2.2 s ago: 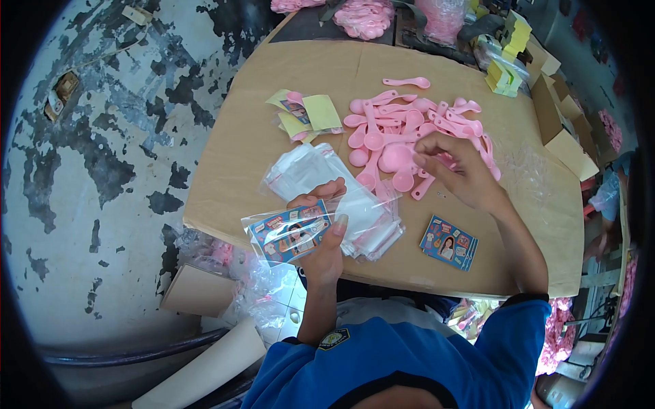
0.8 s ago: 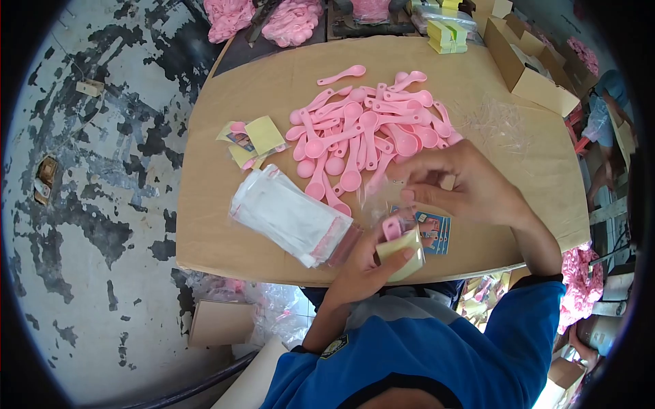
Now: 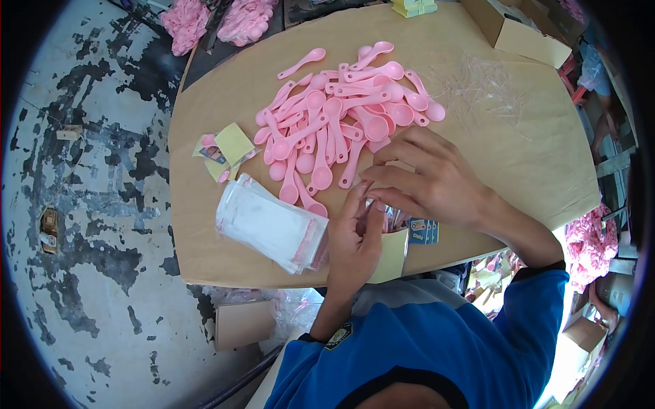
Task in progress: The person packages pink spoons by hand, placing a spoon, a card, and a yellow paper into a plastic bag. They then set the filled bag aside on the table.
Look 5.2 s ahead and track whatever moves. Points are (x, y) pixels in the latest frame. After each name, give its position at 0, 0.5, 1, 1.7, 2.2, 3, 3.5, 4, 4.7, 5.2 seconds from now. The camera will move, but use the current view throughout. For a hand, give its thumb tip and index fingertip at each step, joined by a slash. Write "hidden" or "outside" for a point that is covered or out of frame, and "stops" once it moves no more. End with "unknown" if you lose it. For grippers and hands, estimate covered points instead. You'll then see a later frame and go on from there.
clear plastic bag: (387, 237) (388, 243) (378, 218) (383, 212) (391, 211) (399, 231) (397, 234) (204, 153) (208, 169) (208, 169)
blue picture card with yellow back: (388, 257) (386, 266) (384, 245) (386, 225) (394, 221) (401, 241) (401, 246) (199, 152) (205, 167) (205, 167)
pink plastic spoon: hidden hidden (371, 210) (368, 192) (370, 195) (380, 204) (365, 220) (213, 164) (205, 186) hidden
clear plastic bag: hidden hidden hidden hidden hidden hidden hidden (250, 235) (255, 225) (307, 223)
left hand: (377, 202)/(367, 175) (386, 214)/(383, 190) (360, 195)/(356, 167) (341, 194)/(351, 178) (356, 199)/(358, 180) (351, 215)/(365, 207) (368, 247)/(349, 240) (264, 269)/(249, 257) (297, 266)/(285, 249) (300, 217)/(318, 193)
right hand: (386, 194)/(374, 178) (395, 188)/(399, 181) (489, 68)/(481, 63) (382, 189)/(372, 179) (387, 185)/(376, 177) (423, 192)/(405, 200) (384, 220)/(371, 203) (257, 183)/(250, 162) (282, 181)/(286, 178) (369, 216)/(359, 186)

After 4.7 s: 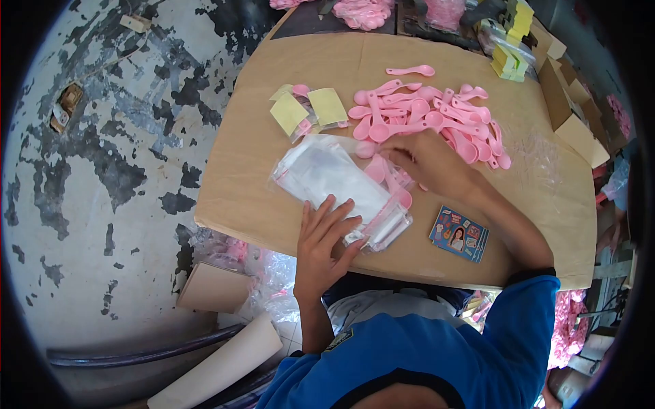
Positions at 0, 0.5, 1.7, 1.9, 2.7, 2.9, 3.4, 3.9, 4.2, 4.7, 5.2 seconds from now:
clear plastic bag: (343, 186) (413, 201) (372, 200) (380, 200) (392, 209) (382, 219) (383, 214) (381, 203) (384, 203) (386, 205) (391, 210)
blue picture card with yellow back: (456, 233) (456, 233) (449, 205) (449, 216) (453, 223) (449, 218) (451, 217) (454, 222) (454, 221) (451, 219) (452, 214)
left hand: (362, 243)/(358, 222) (410, 193)/(424, 181) (420, 198)/(413, 177) (433, 205)/(429, 185) (438, 206)/(442, 190) (421, 197)/(426, 180) (429, 197)/(434, 182) (436, 198)/(444, 190) (440, 197)/(442, 186) (434, 191)/(440, 179) (439, 201)/(443, 194)
right hand: (389, 157)/(388, 157) (462, 215)/(462, 188) (464, 209)/(457, 202) (462, 222)/(460, 216) (466, 225)/(469, 219) (467, 224)/(467, 219) (467, 223)/(468, 217) (468, 226)/(470, 220) (469, 224)/(473, 218) (468, 227)/(472, 217) (469, 222)/(468, 211)

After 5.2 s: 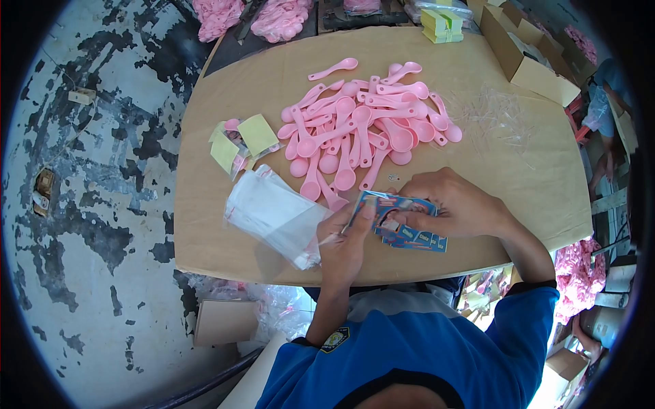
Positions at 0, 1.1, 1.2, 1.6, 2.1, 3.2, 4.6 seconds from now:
clear plastic bag: (317, 230) (307, 264) (296, 263) (270, 251) (286, 242) (419, 221) (406, 216)
blue picture card with yellow back: (394, 213) (293, 278) (278, 274) (255, 264) (270, 255) (424, 238) (405, 241)
pink plastic spoon: hidden hidden hidden (321, 145) (313, 223) (414, 205) (396, 212)
left hand: (368, 208)/(376, 197) (324, 271)/(290, 246) (302, 273)/(274, 245) (275, 255)/(237, 236) (295, 255)/(256, 220) (427, 234)/(427, 200) (382, 198)/(390, 189)
right hand: (405, 222)/(404, 209) (348, 239)/(342, 220) (347, 222)/(343, 212) (337, 149)/(329, 136) (335, 202)/(337, 193) (426, 176)/(415, 165) (511, 95)/(507, 85)

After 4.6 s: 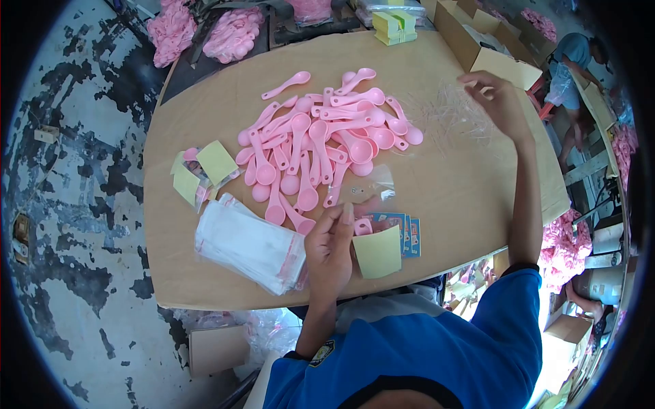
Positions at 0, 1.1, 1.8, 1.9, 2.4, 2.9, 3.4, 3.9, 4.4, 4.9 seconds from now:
clear plastic bag: (375, 227) (376, 236) (376, 253) (377, 256) (373, 265) (344, 270) (223, 189) stops
blue picture card with yellow back: (378, 252) (377, 247) (378, 263) (378, 265) (375, 277) (349, 282) (224, 187) stops
pink plastic spoon: (363, 227) (359, 215) (358, 231) (359, 232) (353, 244) (314, 256) hidden hidden hidden hidden
clear plastic bag: hidden hidden hidden hidden hidden hidden (241, 252) (247, 249) (269, 247) (300, 235)
blue picture card with yellow back: (377, 239) (377, 239) (377, 239) (377, 239) (377, 239) (377, 239) (377, 239) (377, 239) (377, 239) (373, 214)
left hand: (347, 215)/(354, 204) (346, 218)/(353, 199) (335, 236)/(351, 226) (334, 239)/(350, 230) (332, 256)/(338, 259) (328, 282)/(311, 268) (258, 279)/(243, 264) (279, 282)/(275, 272) (293, 239)/(299, 212) (306, 217)/(309, 191)
right hand: (471, 89)/(466, 80) (381, 210)/(367, 201) (407, 223)/(390, 229) (406, 226)/(391, 231) (398, 238)/(389, 247) (326, 260)/(321, 249) (264, 231)/(257, 210) (276, 218)/(284, 212) (345, 239)/(336, 221) (380, 206)/(377, 197)

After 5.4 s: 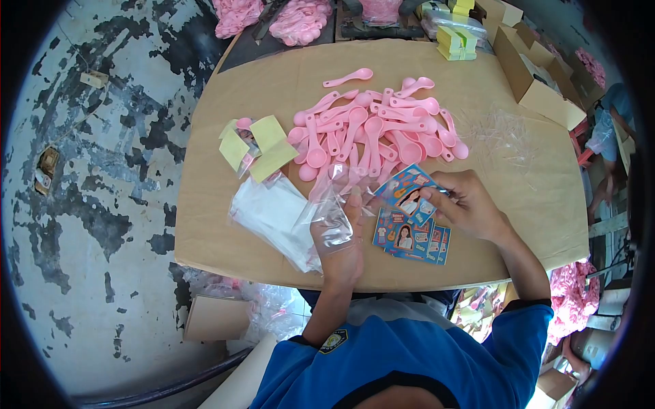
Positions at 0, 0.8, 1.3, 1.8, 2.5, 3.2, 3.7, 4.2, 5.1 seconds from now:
clear plastic bag: (333, 210) (376, 217) (359, 229) (264, 270) (253, 244) (257, 242) (347, 209) (416, 217) (418, 239)
blue picture card with yellow back: (412, 194) (394, 211) (363, 223) (254, 275) (238, 254) (240, 253) (321, 216) (403, 240) (417, 255)
pink plastic spoon: hidden hidden hidden hidden (343, 182) (350, 171) (359, 210) (418, 218) (415, 223)
left hand: (354, 195)/(346, 175) (406, 220)/(403, 201) (377, 223)/(379, 199) (309, 269)/(267, 239) (280, 244)/(241, 214) (280, 240)/(244, 211) (337, 245)/(319, 191) (423, 232)/(407, 199) (404, 213)/(397, 179)
right hand: (425, 194)/(419, 193) (407, 218)/(399, 212) (389, 220)/(383, 212) (365, 208)/(356, 201) (358, 182)/(347, 171) (372, 174)/(363, 167) (385, 201)/(370, 188) (424, 213)/(424, 186) (416, 196)/(418, 180)

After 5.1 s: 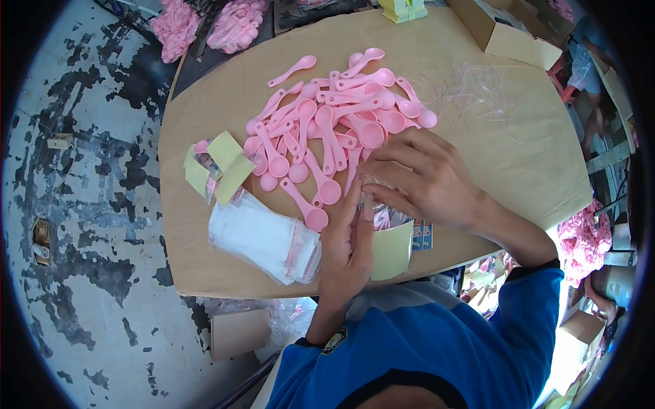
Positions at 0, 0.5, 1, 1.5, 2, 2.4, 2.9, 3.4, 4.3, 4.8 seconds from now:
clear plastic bag: (232, 181) (232, 181) (232, 181) (232, 181) (232, 181) (232, 181) (232, 181) (213, 193) (174, 220) (172, 236)
blue picture card with yellow back: (234, 179) (234, 179) (234, 179) (234, 179) (234, 179) (234, 179) (234, 179) (215, 192) (174, 220) (172, 236)
clear plastic bag: (389, 235) (389, 236) (359, 220) (363, 226) (372, 231) (366, 231) (376, 249) (213, 239) (188, 185) (188, 185)
blue picture card with yellow back: (391, 252) (391, 259) (364, 236) (367, 240) (374, 243) (367, 239) (377, 257) (215, 242) (186, 186) (186, 186)
pink plastic spoon: (382, 219) (383, 229) (344, 209) (350, 206) (354, 206) (351, 205) (360, 219) (279, 204) (197, 187) (197, 187)
left hand: (368, 209)/(354, 172) (369, 214)/(364, 177) (324, 199)/(336, 181) (340, 202)/(347, 186) (347, 207)/(352, 190) (338, 210)/(353, 205) (356, 227)/(356, 223) (200, 231)/(182, 213) (173, 203)/(156, 195) (250, 257)/(232, 249)
right hand: (376, 189)/(373, 171) (388, 183)/(393, 172) (482, 67)/(470, 58) (371, 210)/(360, 198) (387, 195)/(368, 187) (409, 205)/(382, 211) (422, 212)/(399, 218) (335, 212)/(313, 200) (276, 202)/(287, 199) (272, 222)/(289, 223)

